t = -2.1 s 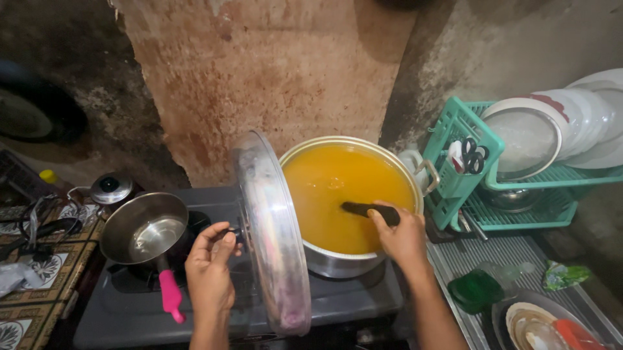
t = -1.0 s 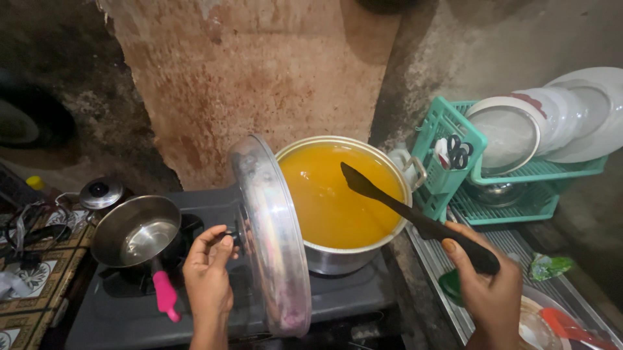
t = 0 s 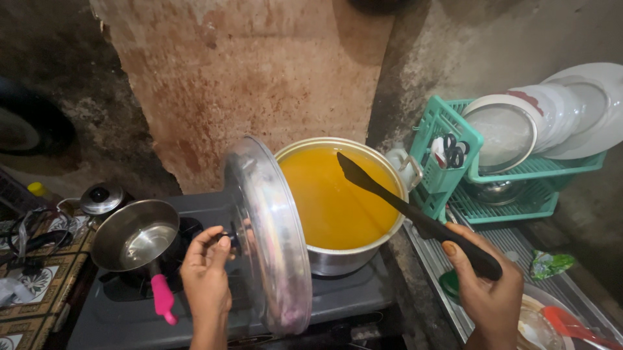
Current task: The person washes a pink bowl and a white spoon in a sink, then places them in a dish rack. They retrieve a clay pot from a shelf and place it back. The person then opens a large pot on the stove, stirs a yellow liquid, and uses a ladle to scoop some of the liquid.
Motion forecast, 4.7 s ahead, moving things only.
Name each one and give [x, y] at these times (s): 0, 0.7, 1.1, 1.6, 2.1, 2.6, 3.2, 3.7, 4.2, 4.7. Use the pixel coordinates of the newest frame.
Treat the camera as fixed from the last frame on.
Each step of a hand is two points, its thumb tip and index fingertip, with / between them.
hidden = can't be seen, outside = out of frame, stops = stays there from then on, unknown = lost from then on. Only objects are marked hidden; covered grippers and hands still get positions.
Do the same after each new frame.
large metal pot lid with black knob: [267, 235] [313, 184] [340, 177] [344, 183] [336, 185] [335, 186] [334, 189] [331, 195] stops
long black spatula: [417, 216] [475, 196] [496, 186] [478, 193] [444, 191] [428, 188] [406, 188] [372, 191] [362, 188] [353, 181]
left hand: [227, 240]/[220, 229] [287, 172]/[286, 158] [341, 156]/[345, 147] [350, 164]/[355, 156] [344, 165]/[348, 158] [342, 167]/[344, 160] [341, 167]/[343, 162] [360, 192]/[359, 171] [333, 262]/[329, 244] [329, 292]/[320, 273]
right hand: [449, 246]/[455, 226] [517, 246]/[524, 232] [532, 264]/[547, 254] [510, 266]/[518, 248] [483, 252]/[482, 236] [460, 242]/[461, 227] [434, 235]/[438, 221] [401, 223]/[402, 211] [416, 239]/[413, 222] [392, 251]/[384, 231]

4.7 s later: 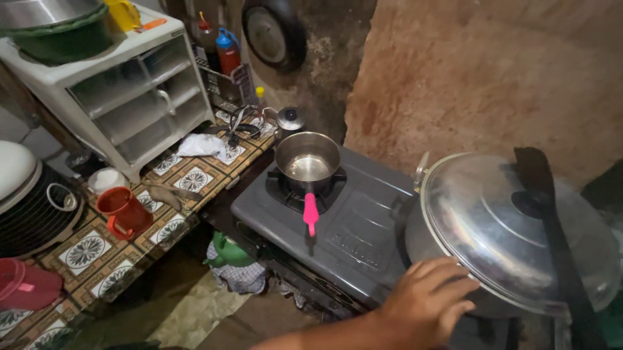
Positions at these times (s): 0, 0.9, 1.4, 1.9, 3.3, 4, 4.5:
left hand: [467, 309]/[471, 287] [376, 330]/[375, 286] outside outside outside unknown
right hand: [550, 329]/[549, 302] [384, 326]/[429, 289] outside outside outside unknown

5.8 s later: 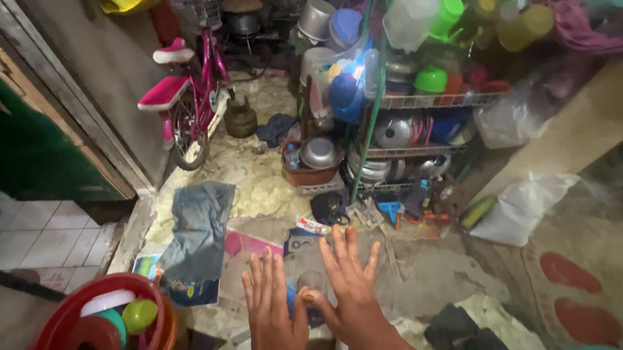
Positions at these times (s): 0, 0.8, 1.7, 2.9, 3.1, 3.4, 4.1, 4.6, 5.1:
left hand: [303, 289]/[275, 256] [361, 171]/[344, 145] [301, 98]/[286, 76] [329, 44]/[323, 25] [342, 18]/[341, 0] outside outside outside outside
right hand: [308, 292]/[324, 241] [365, 171]/[383, 136] [301, 95]/[316, 69] [331, 48]/[344, 24] [345, 21]/[358, 0] outside outside outside [371, 4]/[373, 2]

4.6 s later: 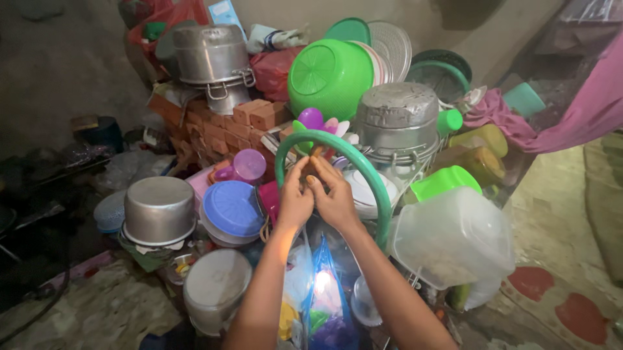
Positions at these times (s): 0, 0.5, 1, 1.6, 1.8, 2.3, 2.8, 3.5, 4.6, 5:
small red strainer: hidden [344, 194] [389, 287] outside outside hidden hidden hidden hidden hidden
left hand: [311, 183]/[308, 157] [327, 232]/[315, 194] [381, 317]/[369, 271] outside outside unknown
right hand: [312, 182]/[315, 161] [349, 233]/[340, 219] [386, 335]/[374, 306] outside outside unknown

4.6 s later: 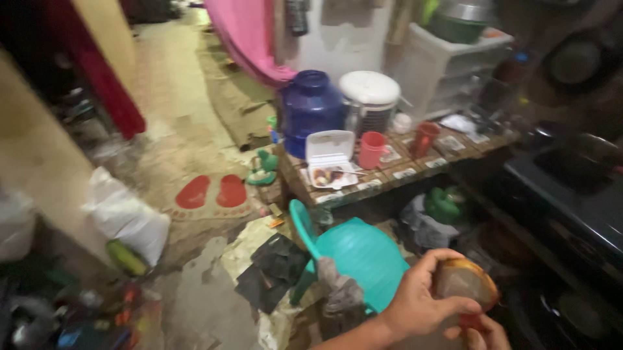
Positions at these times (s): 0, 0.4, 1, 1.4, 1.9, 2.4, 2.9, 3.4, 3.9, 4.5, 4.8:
long black spatula: outside outside outside outside outside outside outside outside outside [606, 151] [592, 151]
small red strainer: [466, 289] [515, 266] outside outside outside outside outside outside outside outside outside
left hand: [474, 305]/[461, 258] [534, 271]/[522, 231] outside outside outside outside [616, 171]/[612, 175] [584, 162]/[579, 167] [582, 163]/[581, 166] [596, 162]/[595, 151] [588, 158]/[589, 150]
right hand: [470, 324]/[471, 310] [514, 310]/[510, 292] outside outside outside outside outside outside outside outside outside

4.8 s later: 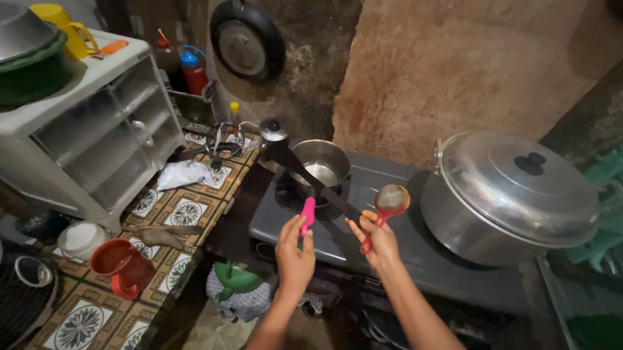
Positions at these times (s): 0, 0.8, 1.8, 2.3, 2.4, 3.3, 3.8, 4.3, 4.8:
small red strainer: [389, 204] [387, 198] [281, 285] outside outside [268, 290] [349, 259] [484, 240] [608, 195]
left hand: [309, 231]/[304, 215] [305, 230]/[300, 215] [250, 309]/[218, 291] outside outside [268, 314]/[243, 282] [325, 280]/[322, 250] [462, 234]/[459, 227] [549, 197]/[548, 186]
right hand: [363, 219]/[364, 213] [364, 213]/[364, 207] [306, 300]/[297, 280] [292, 343]/[275, 329] [293, 349]/[276, 335] [297, 302]/[288, 283] [365, 279]/[368, 264] [496, 273]/[498, 261] [596, 226]/[604, 231]

